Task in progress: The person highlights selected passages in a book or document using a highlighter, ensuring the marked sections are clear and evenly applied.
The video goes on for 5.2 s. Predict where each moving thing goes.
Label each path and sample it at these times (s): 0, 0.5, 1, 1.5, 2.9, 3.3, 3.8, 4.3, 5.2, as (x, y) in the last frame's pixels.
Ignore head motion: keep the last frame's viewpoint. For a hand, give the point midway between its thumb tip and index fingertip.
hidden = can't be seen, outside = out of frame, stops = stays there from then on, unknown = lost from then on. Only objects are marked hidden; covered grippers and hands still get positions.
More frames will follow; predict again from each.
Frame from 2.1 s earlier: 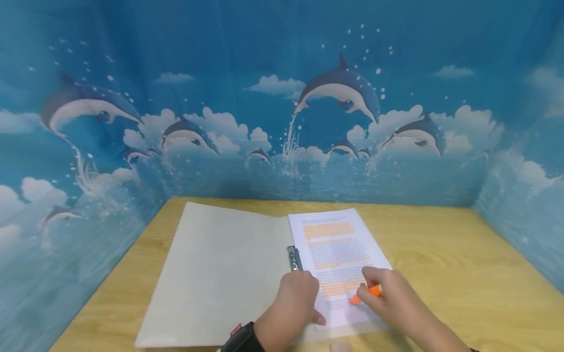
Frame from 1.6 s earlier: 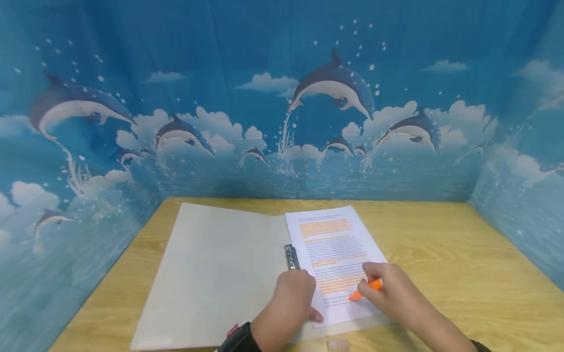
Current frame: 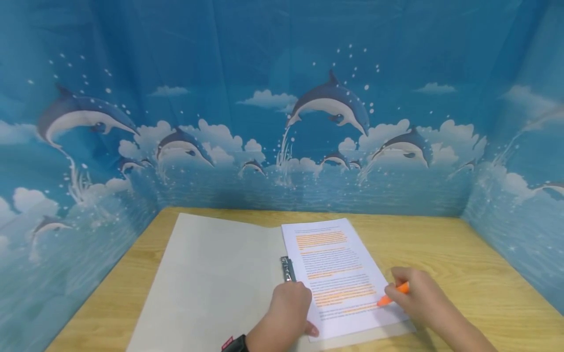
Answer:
orange highlighter: (394, 294) (393, 288) (343, 302) (337, 307) (358, 304) (367, 303) (379, 301) (391, 298) (401, 296)
right hand: (395, 292) (390, 286) (348, 298) (339, 305) (361, 302) (369, 300) (381, 298) (392, 295) (402, 291)

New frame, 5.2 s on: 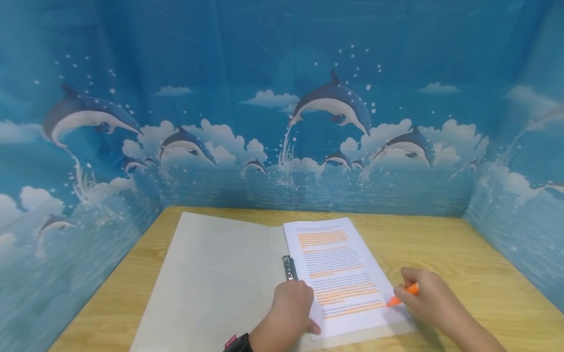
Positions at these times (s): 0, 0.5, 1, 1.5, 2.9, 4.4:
orange highlighter: (403, 295) (388, 245) (392, 235) (414, 236) (414, 238) (406, 242)
open folder with clipped printed pages: (270, 280) (266, 276) (262, 274) (262, 275) (261, 276) (255, 278)
left hand: (305, 320) (291, 319) (308, 316) (383, 350) (365, 313) (219, 298)
right hand: (404, 290) (386, 243) (389, 234) (410, 234) (408, 235) (400, 241)

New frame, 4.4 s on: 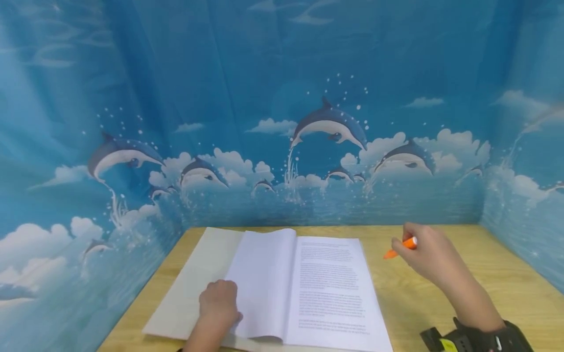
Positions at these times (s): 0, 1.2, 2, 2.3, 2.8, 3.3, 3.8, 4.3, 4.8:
orange highlighter: (402, 247) (395, 251) (390, 254) (390, 254) (392, 253) (391, 255) (347, 236) (330, 237) (330, 234)
open folder with clipped printed pages: (267, 287) (269, 285) (267, 283) (270, 284) (285, 287) (286, 287) (285, 280) stops
left hand: (234, 306) (290, 297) (297, 291) (300, 289) (322, 290) (315, 297) (317, 301) stops
right hand: (396, 247) (390, 250) (385, 252) (385, 253) (387, 253) (387, 253) (344, 237) (327, 235) (327, 234)

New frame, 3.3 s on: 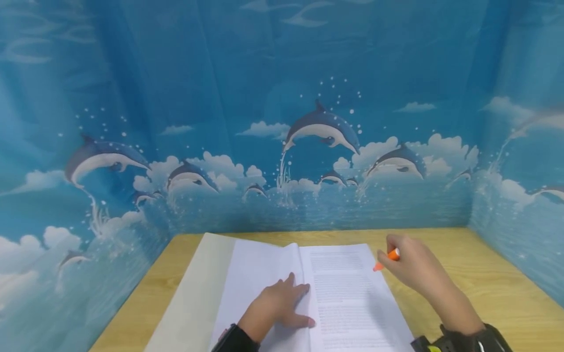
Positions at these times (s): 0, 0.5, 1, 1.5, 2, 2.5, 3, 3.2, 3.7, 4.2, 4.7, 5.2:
orange highlighter: (387, 260) (342, 241) (324, 243) (323, 239) (323, 243) (324, 244) (328, 243) (330, 244) (337, 242) (344, 243) (352, 242) (361, 242)
right hand: (382, 258) (338, 242) (321, 241) (321, 239) (321, 242) (322, 243) (326, 242) (329, 241) (335, 240) (342, 240) (351, 238) (359, 238)

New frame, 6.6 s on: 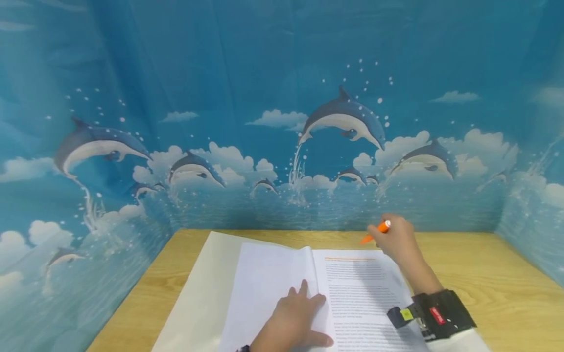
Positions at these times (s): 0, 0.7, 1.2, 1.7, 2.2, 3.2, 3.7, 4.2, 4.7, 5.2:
orange highlighter: (376, 233) (338, 248) (337, 249) (337, 250) (341, 250) (351, 249) (357, 247) (361, 247) (367, 247) (371, 248)
right hand: (372, 230) (336, 246) (335, 246) (335, 249) (340, 247) (350, 246) (354, 245) (358, 245) (363, 245) (368, 244)

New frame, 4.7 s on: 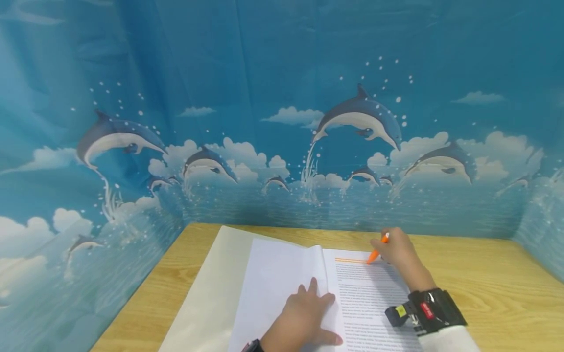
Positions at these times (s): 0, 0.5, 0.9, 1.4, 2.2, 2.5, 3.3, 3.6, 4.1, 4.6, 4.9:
orange highlighter: (379, 248) (383, 249) (387, 249) (388, 248) (372, 240) (354, 261) (348, 269) (347, 269) (350, 270) (361, 271) (368, 271)
right hand: (375, 245) (380, 245) (383, 242) (384, 247) (367, 238) (349, 259) (345, 266) (345, 266) (348, 266) (359, 266) (368, 267)

